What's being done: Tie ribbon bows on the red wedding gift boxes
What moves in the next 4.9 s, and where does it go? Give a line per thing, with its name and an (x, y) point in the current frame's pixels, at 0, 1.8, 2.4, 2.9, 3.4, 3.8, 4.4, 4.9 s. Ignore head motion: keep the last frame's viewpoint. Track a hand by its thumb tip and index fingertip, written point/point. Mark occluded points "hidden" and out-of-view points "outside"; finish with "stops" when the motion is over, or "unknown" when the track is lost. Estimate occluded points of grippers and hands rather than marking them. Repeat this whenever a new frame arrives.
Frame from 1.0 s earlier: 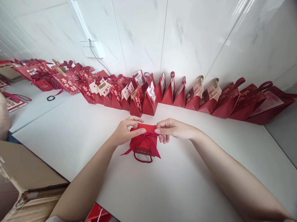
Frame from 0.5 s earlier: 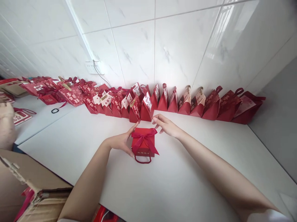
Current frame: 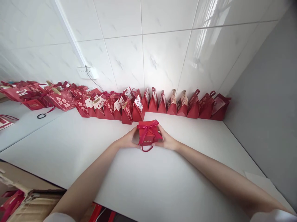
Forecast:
red gift box with bow and rope handles: (148, 134) (152, 122) (151, 121) (151, 121) (153, 119) (150, 120) (151, 119) (153, 119)
right hand: (152, 146)/(155, 120) (157, 129)/(160, 117) (156, 129)/(159, 117) (157, 127)/(159, 117) (161, 123)/(161, 117) (159, 125)/(158, 119) (158, 128)/(159, 115) (161, 123)/(159, 117)

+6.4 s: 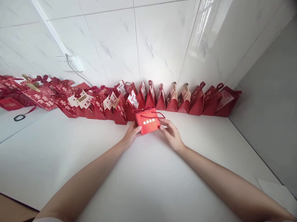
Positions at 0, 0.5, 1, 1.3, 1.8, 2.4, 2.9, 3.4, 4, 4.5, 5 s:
red gift box with bow and rope handles: (148, 121) (147, 122) (151, 122) (151, 121) (153, 121) (150, 121) (148, 123) (153, 126) (151, 126) (153, 127) (155, 123)
left hand: (141, 125)/(143, 119) (136, 123)/(145, 121) (138, 123)/(143, 119) (140, 123)/(143, 121) (142, 124)/(145, 131) (140, 123)/(143, 121) (141, 124)/(144, 119) (149, 139)/(141, 115) (147, 137)/(141, 116) (149, 138)/(142, 115) (147, 134)/(143, 116)
right hand: (160, 128)/(159, 120) (158, 131)/(155, 117) (159, 128)/(162, 114) (162, 126)/(159, 119) (162, 124)/(158, 122) (164, 126)/(161, 123) (158, 133)/(159, 123) (158, 137)/(163, 115) (156, 138)/(158, 116) (158, 139)/(162, 114) (163, 123)/(159, 116)

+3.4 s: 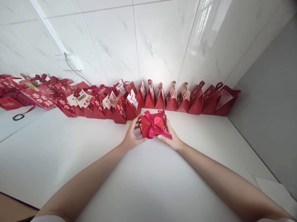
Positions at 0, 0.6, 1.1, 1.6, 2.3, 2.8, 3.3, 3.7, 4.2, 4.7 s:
red gift box with bow and rope handles: (152, 125) (151, 125) (152, 127) (154, 123) (149, 117) (149, 121) (150, 122) (145, 123) (146, 134) (145, 138)
left hand: (149, 138)/(140, 114) (146, 136)/(140, 115) (149, 137)/(141, 115) (146, 133)/(142, 115) (135, 121)/(138, 117) (140, 124)/(140, 118) (139, 123)/(143, 119) (139, 123)/(138, 119) (125, 118)/(136, 119) (149, 141)/(151, 121)
right hand: (157, 136)/(162, 114) (155, 137)/(158, 115) (157, 138)/(161, 114) (162, 123)/(158, 115) (158, 127)/(161, 115) (157, 131)/(159, 119) (157, 131)/(157, 116) (158, 129)/(158, 123) (164, 121)/(159, 131) (162, 122)/(160, 130)

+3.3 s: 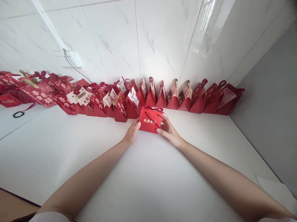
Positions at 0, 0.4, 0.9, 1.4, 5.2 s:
red gift box with bow and rope handles: (151, 120) (146, 122) (147, 132) (146, 137) hidden
left hand: (139, 122)/(144, 117) (139, 122)/(138, 118) (125, 116)/(136, 117) (150, 139)/(153, 119) unknown
right hand: (158, 129)/(158, 114) (159, 128)/(159, 121) (166, 120)/(160, 130) (164, 120)/(161, 129) (203, 186)/(187, 180)

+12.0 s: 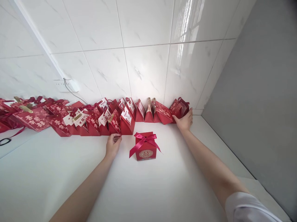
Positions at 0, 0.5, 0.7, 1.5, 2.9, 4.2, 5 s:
red gift box with bow and gold oval emblem: (146, 146) (146, 146) (146, 146) (146, 146) (139, 147) (144, 161) (145, 162)
red pyramid box with large pink tag: (184, 108) (189, 109) (192, 113) stops
left hand: (122, 137)/(119, 136) (121, 137)/(119, 135) (121, 137)/(119, 135) (115, 136)/(111, 133) (138, 144)/(132, 134) (145, 155)/(143, 155) (145, 155)/(144, 157)
right hand: (174, 115)/(193, 108) (181, 114)/(193, 105) (170, 118)/(173, 110) (169, 135)/(166, 127) (151, 151)/(147, 135) (150, 142)/(150, 148) (148, 150)/(152, 153)

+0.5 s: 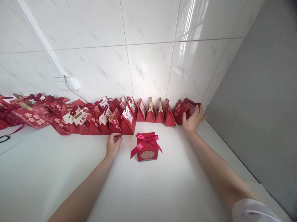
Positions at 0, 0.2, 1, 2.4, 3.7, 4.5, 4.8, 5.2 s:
red gift box with bow and gold oval emblem: (147, 147) (147, 147) (147, 147) (139, 147) (145, 162) (146, 163) (145, 166) (145, 163)
left hand: (122, 136)/(119, 135) (122, 137)/(120, 135) (115, 135)/(111, 132) (139, 145)/(132, 134) (146, 156)/(144, 156) (146, 156)/(145, 158) (146, 159)/(145, 160) (136, 154)/(135, 154)
right hand: (182, 114)/(195, 106) (171, 119)/(175, 111) (171, 136)/(168, 127) (152, 152)/(149, 135) (152, 143)/(151, 149) (150, 151)/(153, 154) (148, 149)/(153, 155) (153, 149)/(155, 153)

